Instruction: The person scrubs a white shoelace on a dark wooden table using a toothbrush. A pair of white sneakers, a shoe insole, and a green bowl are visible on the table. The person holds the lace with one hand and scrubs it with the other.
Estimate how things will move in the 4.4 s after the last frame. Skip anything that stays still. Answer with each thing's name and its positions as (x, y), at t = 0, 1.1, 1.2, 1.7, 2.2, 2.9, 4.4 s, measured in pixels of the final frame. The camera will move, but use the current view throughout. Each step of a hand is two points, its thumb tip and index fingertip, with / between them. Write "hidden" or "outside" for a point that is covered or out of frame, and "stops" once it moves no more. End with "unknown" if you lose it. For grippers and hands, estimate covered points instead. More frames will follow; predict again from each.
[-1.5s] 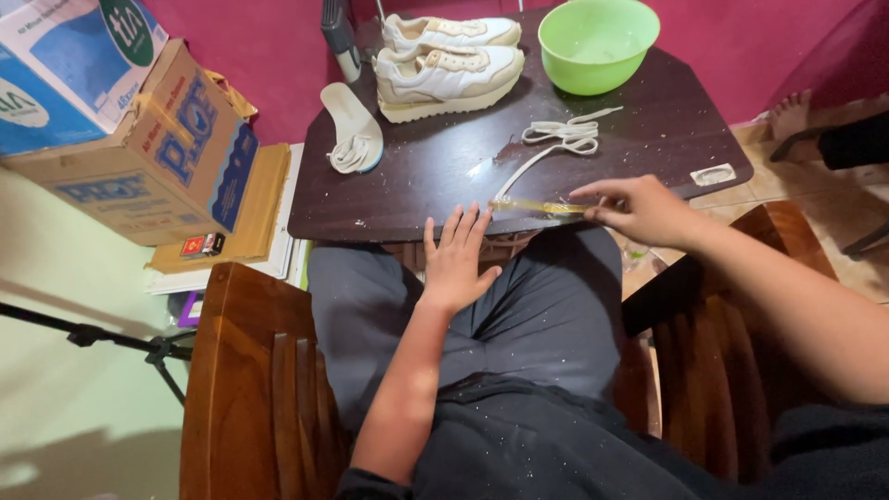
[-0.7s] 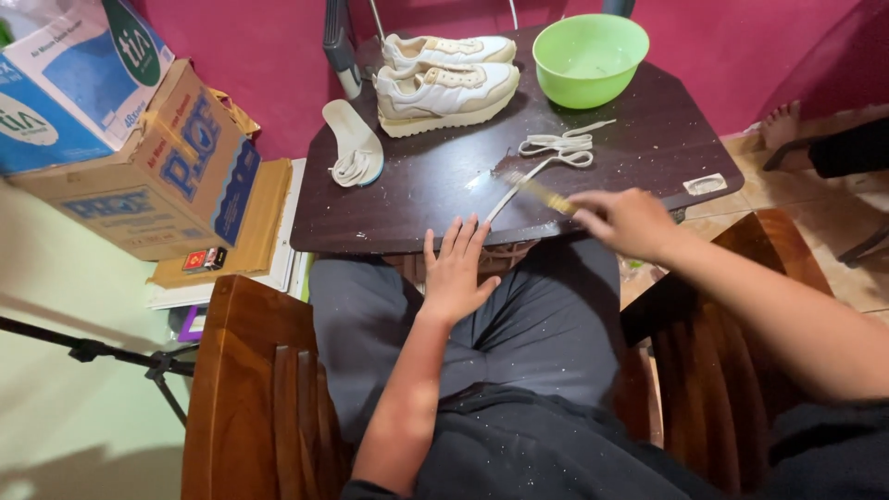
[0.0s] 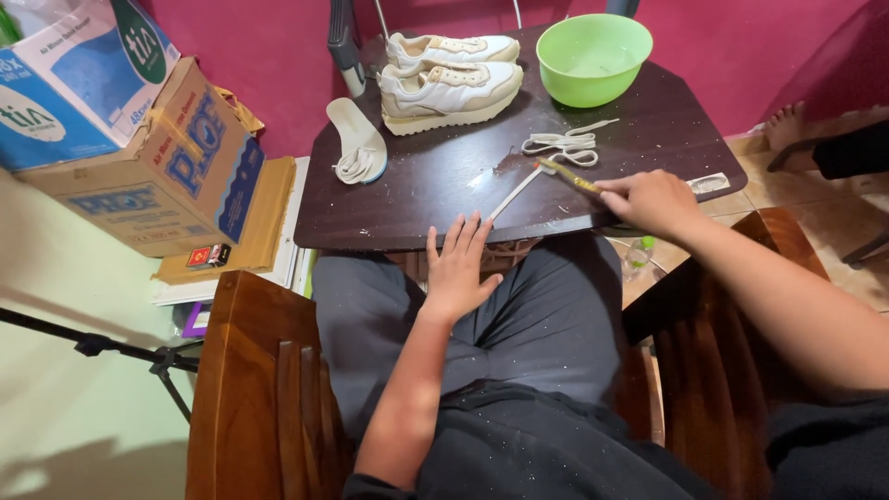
yellow toothbrush: (578, 182) (547, 216) (552, 209) (555, 207) (571, 184) (562, 188) (566, 212)
left hand: (498, 277)/(490, 220) (499, 277)/(490, 221) (498, 278)/(489, 222) (498, 278)/(489, 220) (499, 280)/(492, 222) (509, 287)/(510, 230) (510, 290)/(507, 232)
right hand: (606, 196)/(597, 187) (584, 230)/(571, 217) (586, 224)/(575, 218) (587, 221)/(572, 211) (599, 202)/(593, 193) (591, 209)/(583, 196) (610, 220)/(591, 211)

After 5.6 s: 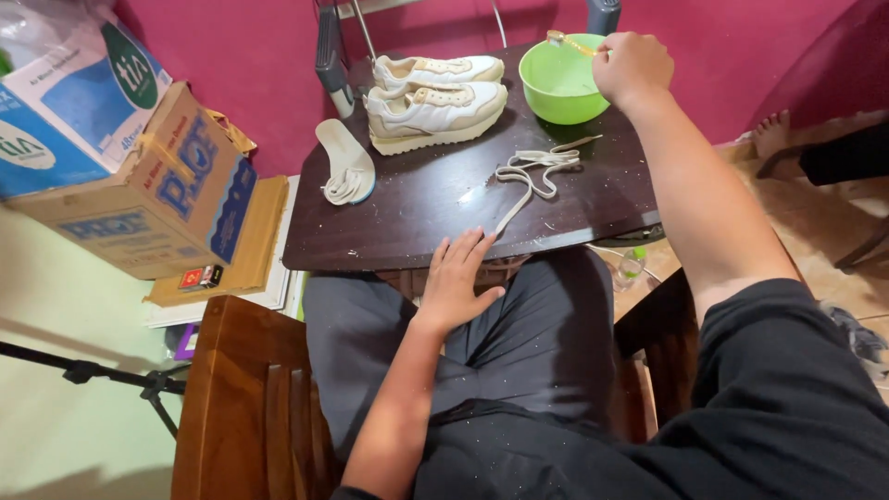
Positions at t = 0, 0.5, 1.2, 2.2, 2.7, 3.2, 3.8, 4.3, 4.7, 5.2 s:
yellow toothbrush: (583, 49) (549, 203) (555, 226) (541, 231) (541, 230) (551, 226) (555, 220) (554, 209) (537, 232) (544, 229)
right hand: (608, 55)/(599, 55) (587, 219)/(567, 208) (589, 238)/(569, 227) (581, 242)/(558, 229) (586, 243)/(562, 229) (594, 241)/(572, 228) (591, 235)/(572, 220) (590, 226)/(574, 212) (580, 243)/(555, 234) (583, 240)/(560, 231)

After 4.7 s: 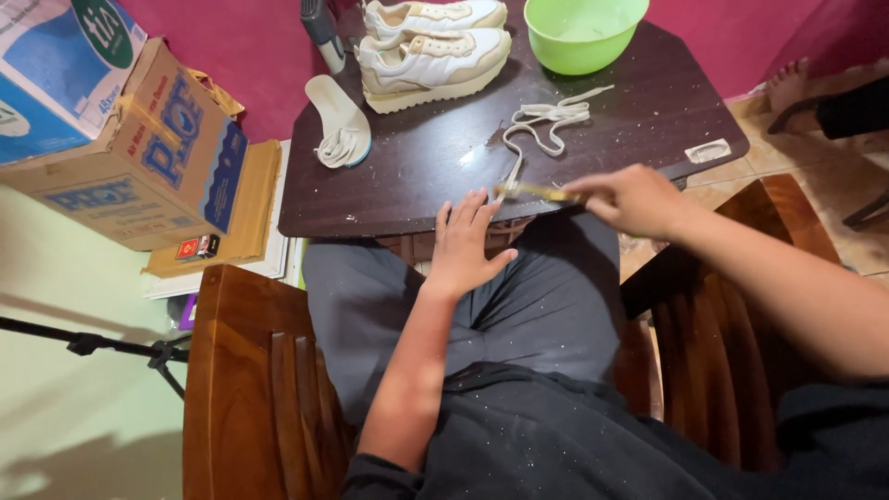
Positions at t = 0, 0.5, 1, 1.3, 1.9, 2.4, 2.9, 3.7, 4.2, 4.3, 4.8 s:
yellow toothbrush: (547, 193) (554, 190) (549, 204) (564, 173) (565, 174) (564, 198) (550, 207) (569, 169) (556, 182) (546, 191) (562, 188)
right hand: (593, 204)/(566, 196) (596, 201)/(571, 191) (598, 216)/(571, 200) (607, 194)/(584, 173) (601, 199)/(582, 178) (602, 211)/(573, 199) (586, 219)/(554, 197) (603, 192)/(569, 168) (584, 197)/(554, 176) (578, 205)/(549, 188) (593, 203)/(558, 186)

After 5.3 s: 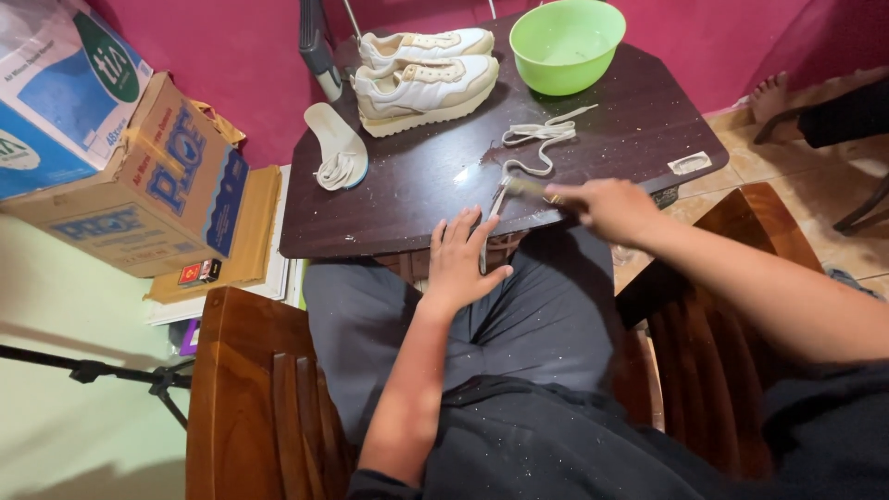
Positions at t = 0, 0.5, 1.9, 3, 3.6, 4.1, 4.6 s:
yellow toothbrush: (549, 194) (543, 186) (555, 191) (577, 158) (564, 171) (542, 211) (563, 174)
right hand: (579, 208)/(547, 197) (577, 210)/(545, 185) (590, 210)/(547, 193) (614, 180)/(586, 163) (597, 190)/(569, 173) (576, 221)/(541, 206) (595, 197)/(564, 177)

